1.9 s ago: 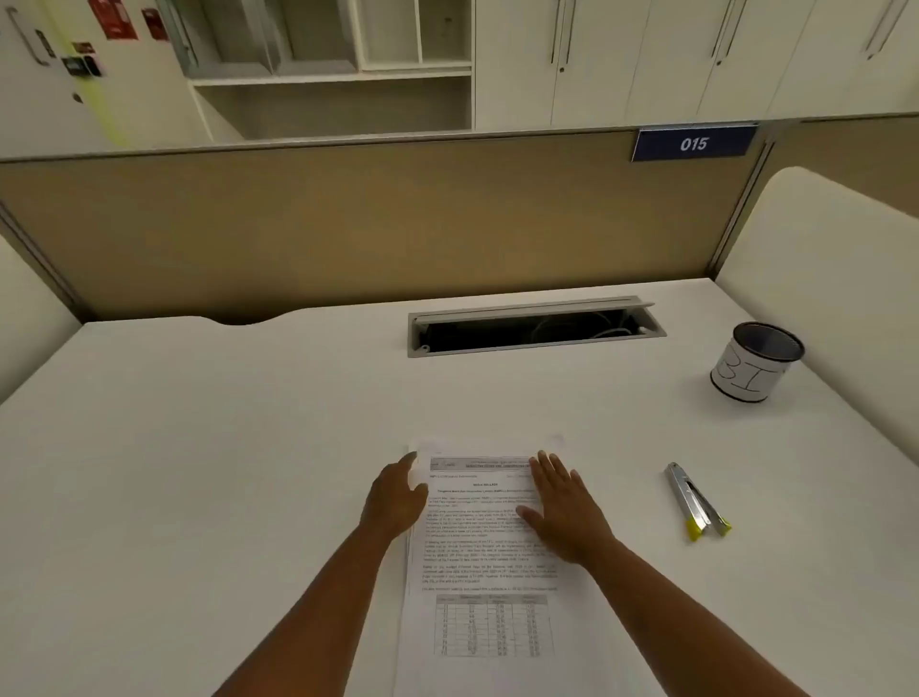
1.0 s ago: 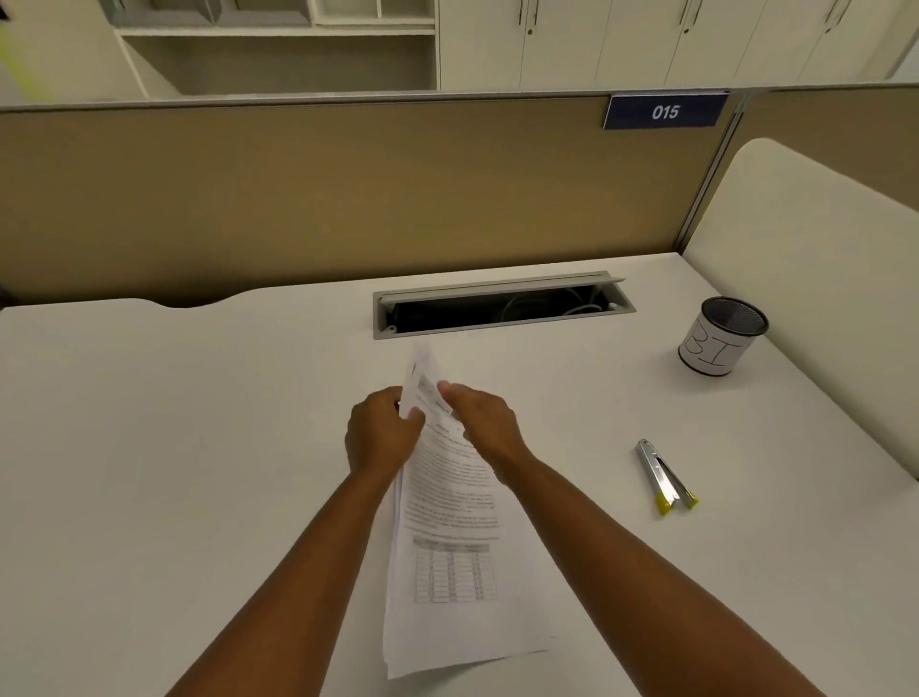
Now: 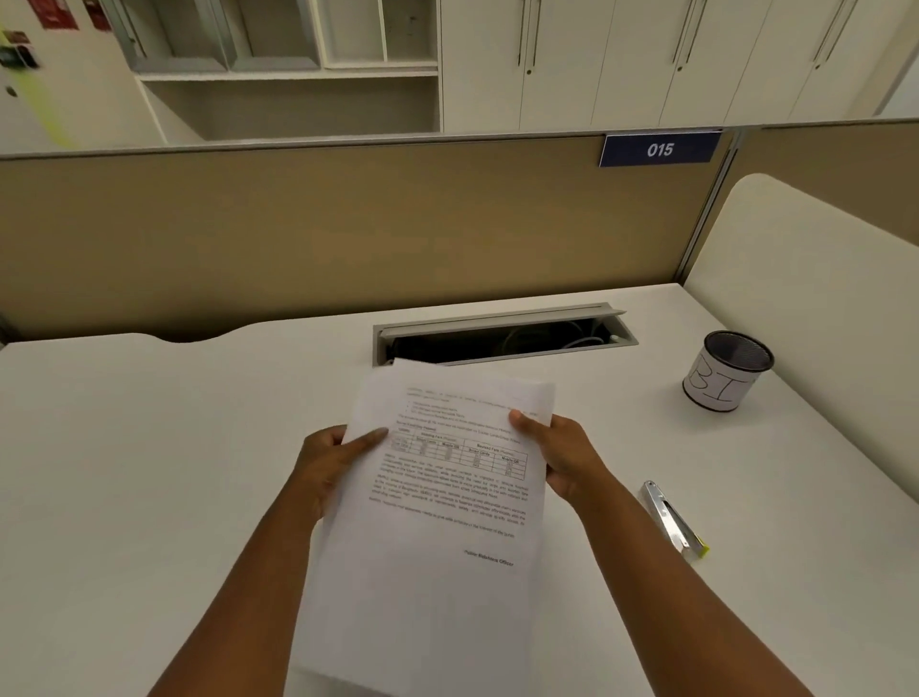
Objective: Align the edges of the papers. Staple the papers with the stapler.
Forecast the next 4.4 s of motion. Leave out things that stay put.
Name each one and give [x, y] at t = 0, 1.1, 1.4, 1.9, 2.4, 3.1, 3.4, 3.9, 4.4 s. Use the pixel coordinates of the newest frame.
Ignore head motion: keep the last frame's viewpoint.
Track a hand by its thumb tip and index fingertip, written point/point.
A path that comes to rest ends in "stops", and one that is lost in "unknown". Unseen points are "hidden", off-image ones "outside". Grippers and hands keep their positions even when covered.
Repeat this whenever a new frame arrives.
stack of printed papers: [438, 520] [470, 541] stops
silver and yellow stapler: [672, 520] [654, 491] [641, 491] [555, 460] [512, 462] [494, 457] [494, 456] [502, 456] [510, 455]
left hand: [388, 434]/[380, 443] [512, 492]/[513, 453] [512, 493]/[509, 454] [507, 493]/[501, 455] [517, 491]/[480, 438] [516, 497]/[482, 439] [516, 497]/[482, 439] [516, 497]/[482, 440] [517, 496]/[494, 443]
right hand: [507, 418]/[508, 421] [633, 504]/[665, 492] [637, 495]/[644, 509] [558, 447]/[529, 451] [505, 463]/[509, 443] [500, 461]/[505, 436] [498, 460]/[505, 443] [502, 454]/[508, 449] [503, 455]/[512, 447]

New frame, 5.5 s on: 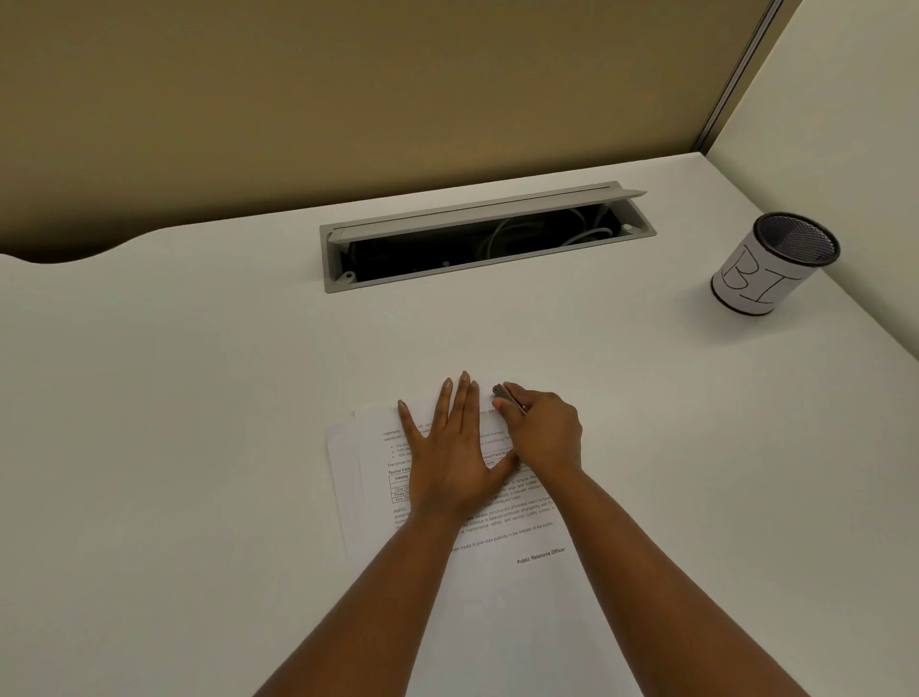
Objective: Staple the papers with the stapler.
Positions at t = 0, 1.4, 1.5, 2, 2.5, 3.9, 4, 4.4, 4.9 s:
silver and yellow stapler: [511, 400] [501, 406] [500, 406] [496, 406] [493, 404] [495, 399] [497, 401] [569, 377] [535, 388]
right hand: [499, 393]/[507, 382] [497, 404]/[497, 376] [497, 404]/[499, 376] [499, 410]/[494, 378] [501, 396]/[481, 382] [500, 403]/[492, 376] [498, 404]/[487, 379] [571, 391]/[570, 353] [525, 386]/[525, 363]

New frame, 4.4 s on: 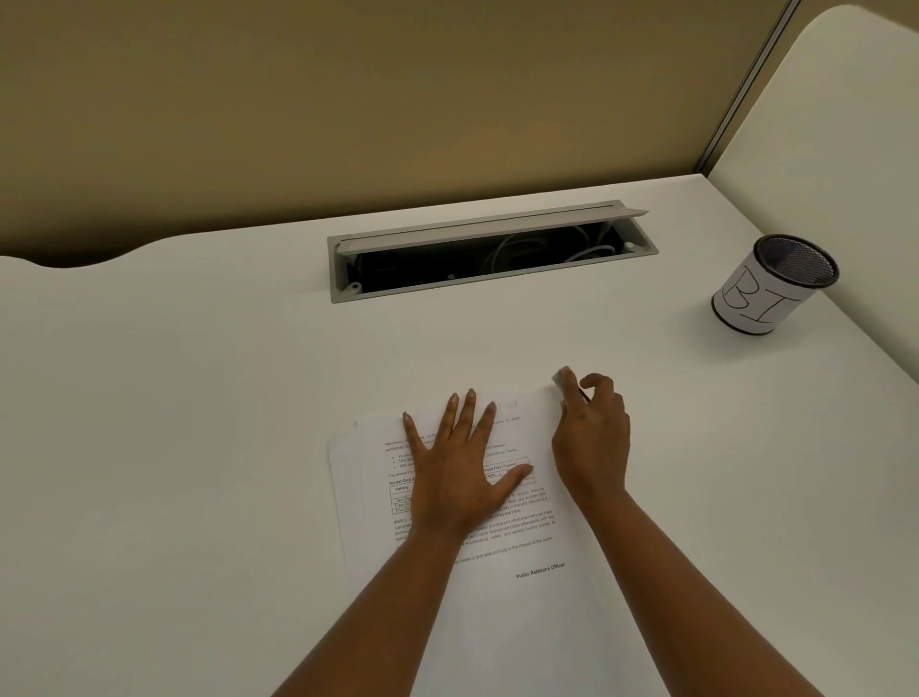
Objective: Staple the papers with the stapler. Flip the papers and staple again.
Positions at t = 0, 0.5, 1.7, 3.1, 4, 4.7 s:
silver and yellow stapler: [572, 391] [540, 401] [502, 408] [503, 414] [565, 391] [608, 415]
left hand: [531, 459]/[491, 392] [531, 457]/[478, 385] [524, 455]/[478, 385] [526, 455]/[478, 385] [529, 456]/[493, 387] [488, 450]/[471, 435]
right hand: [573, 405]/[573, 367] [528, 399]/[528, 376] [507, 414]/[497, 385] [504, 415]/[495, 392] [566, 400]/[560, 368] [516, 431]/[541, 425]

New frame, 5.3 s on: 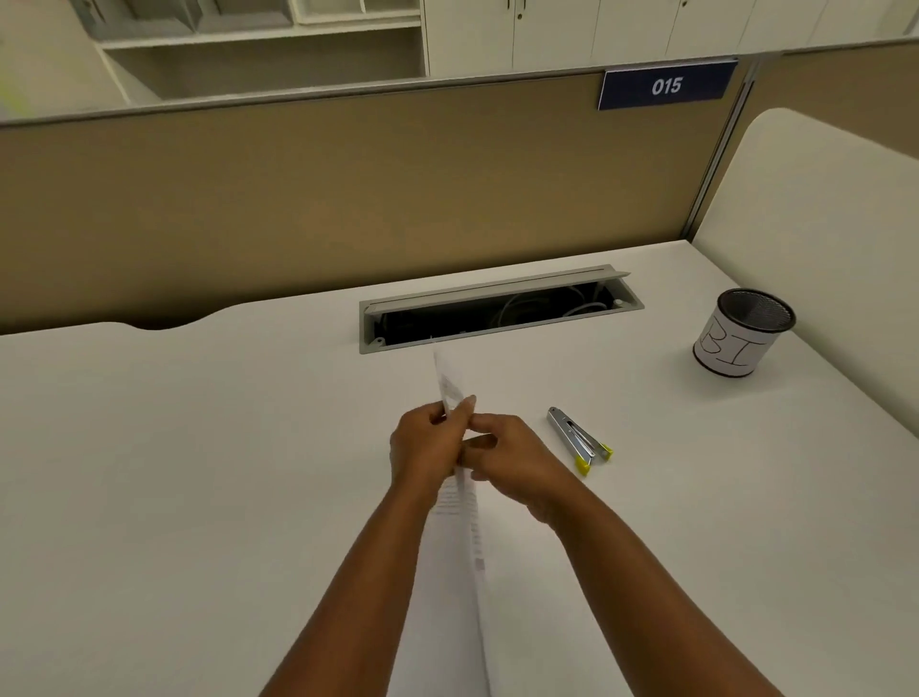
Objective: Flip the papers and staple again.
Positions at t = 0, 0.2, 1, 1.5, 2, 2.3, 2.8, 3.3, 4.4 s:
stack of printed papers: [459, 546] [412, 522] [396, 519] [388, 512] [388, 512] [388, 512] [384, 514] [383, 517] [386, 523]
silver and yellow stapler: [579, 440] [579, 440] [579, 440] [560, 421] [542, 439] [515, 445] [504, 440] stops
left hand: [468, 397]/[466, 410] [425, 404]/[432, 407] [467, 437]/[461, 399] [481, 462]/[483, 427] [494, 475]/[477, 427] [507, 471]/[484, 429] [509, 472]/[484, 430] [508, 474]/[483, 428] [507, 474]/[480, 423]
right hand: [451, 448]/[439, 422] [483, 395]/[491, 351] [483, 448]/[492, 463] [551, 418]/[564, 416] [540, 425]/[524, 439] [498, 448]/[501, 440] [490, 441]/[494, 427] [497, 449]/[491, 438] [495, 443]/[494, 438]

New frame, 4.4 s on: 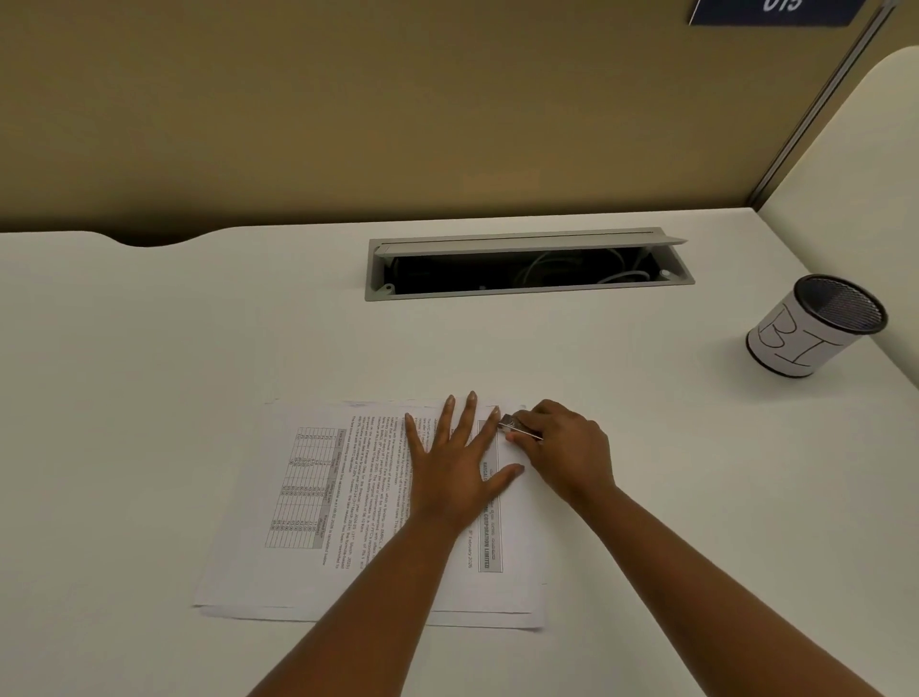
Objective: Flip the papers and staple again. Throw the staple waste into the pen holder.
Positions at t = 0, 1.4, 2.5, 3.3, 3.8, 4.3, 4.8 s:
silver and yellow stapler: [523, 428] [570, 401] [585, 407] stops
left hand: [520, 461]/[495, 399] [520, 460]/[485, 397] [522, 467]/[491, 402] [534, 477]/[495, 408] [630, 411]/[597, 354] [698, 418]/[665, 357] [698, 422]/[660, 354]
right hand: [510, 424]/[509, 417] [575, 411]/[571, 388] [507, 408]/[505, 405] [549, 411]/[544, 420] [693, 361]/[690, 365] [842, 306]/[832, 307] [854, 308]/[835, 301]

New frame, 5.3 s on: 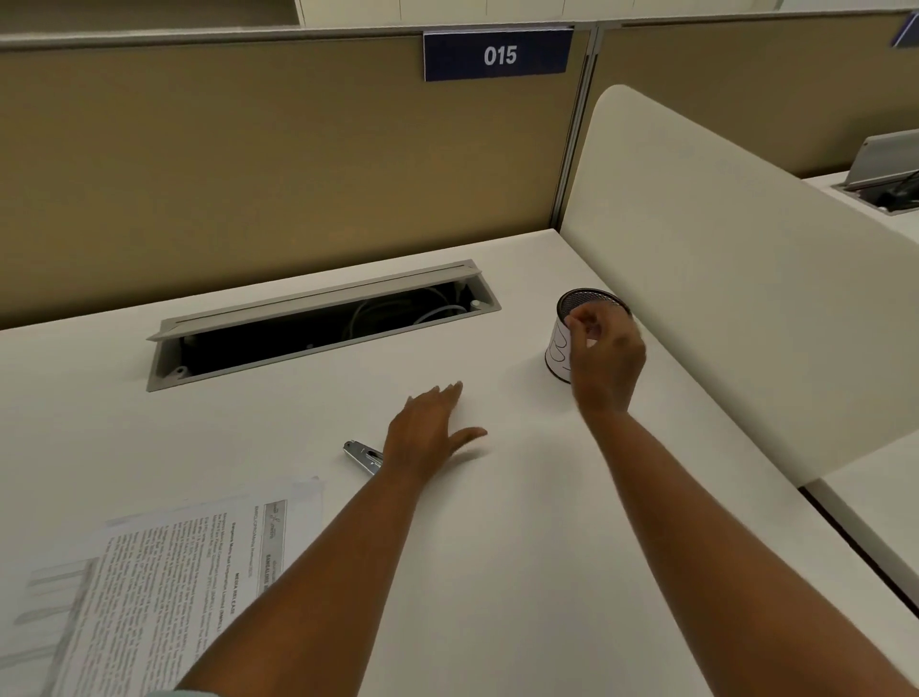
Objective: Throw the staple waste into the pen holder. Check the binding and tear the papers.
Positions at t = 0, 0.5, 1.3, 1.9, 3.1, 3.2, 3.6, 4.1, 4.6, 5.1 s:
stack of printed papers: [155, 604] [155, 604] [180, 651] [180, 654] [236, 643] [234, 635] [235, 637] [222, 632] [228, 629] [226, 626]
silver and yellow stapler: [368, 458] [369, 479] [275, 540] stops
left hand: [484, 426]/[456, 376] [299, 483]/[279, 434] [250, 591]/[216, 496] [239, 573]/[198, 500] [127, 474]/[150, 483] [132, 473]/[136, 450] [135, 476]/[157, 477] [142, 463]/[147, 469] [145, 459]/[146, 464] [145, 457]/[156, 461]
right hand: [577, 321]/[573, 318] [378, 490]/[394, 457] [264, 584]/[337, 531] [273, 565]/[316, 516] [170, 467]/[185, 460] [172, 462]/[188, 456] [168, 464]/[177, 458] [153, 455]/[172, 435] [151, 447]/[179, 440] [151, 438]/[178, 434]

